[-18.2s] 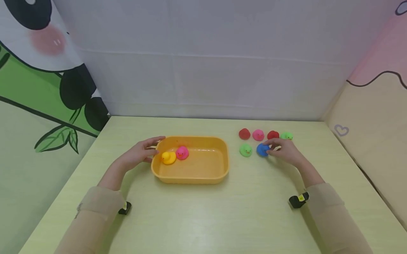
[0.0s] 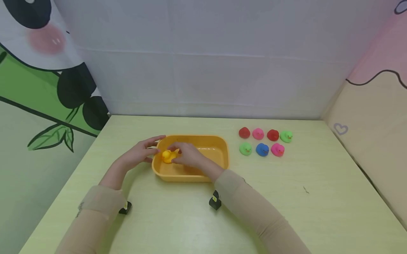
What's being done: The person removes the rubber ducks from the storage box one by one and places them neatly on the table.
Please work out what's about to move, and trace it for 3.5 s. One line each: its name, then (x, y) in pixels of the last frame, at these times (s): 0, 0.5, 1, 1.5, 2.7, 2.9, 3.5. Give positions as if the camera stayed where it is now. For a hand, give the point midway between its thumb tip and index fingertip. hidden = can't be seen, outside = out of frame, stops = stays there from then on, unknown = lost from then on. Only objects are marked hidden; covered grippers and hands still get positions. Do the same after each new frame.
yellow rubber duck: (169, 156) (169, 157) (171, 162) (173, 163) (184, 156) (187, 153) (201, 145)
right hand: (165, 155) (165, 156) (165, 160) (165, 161) (177, 154) (180, 151) (196, 143)

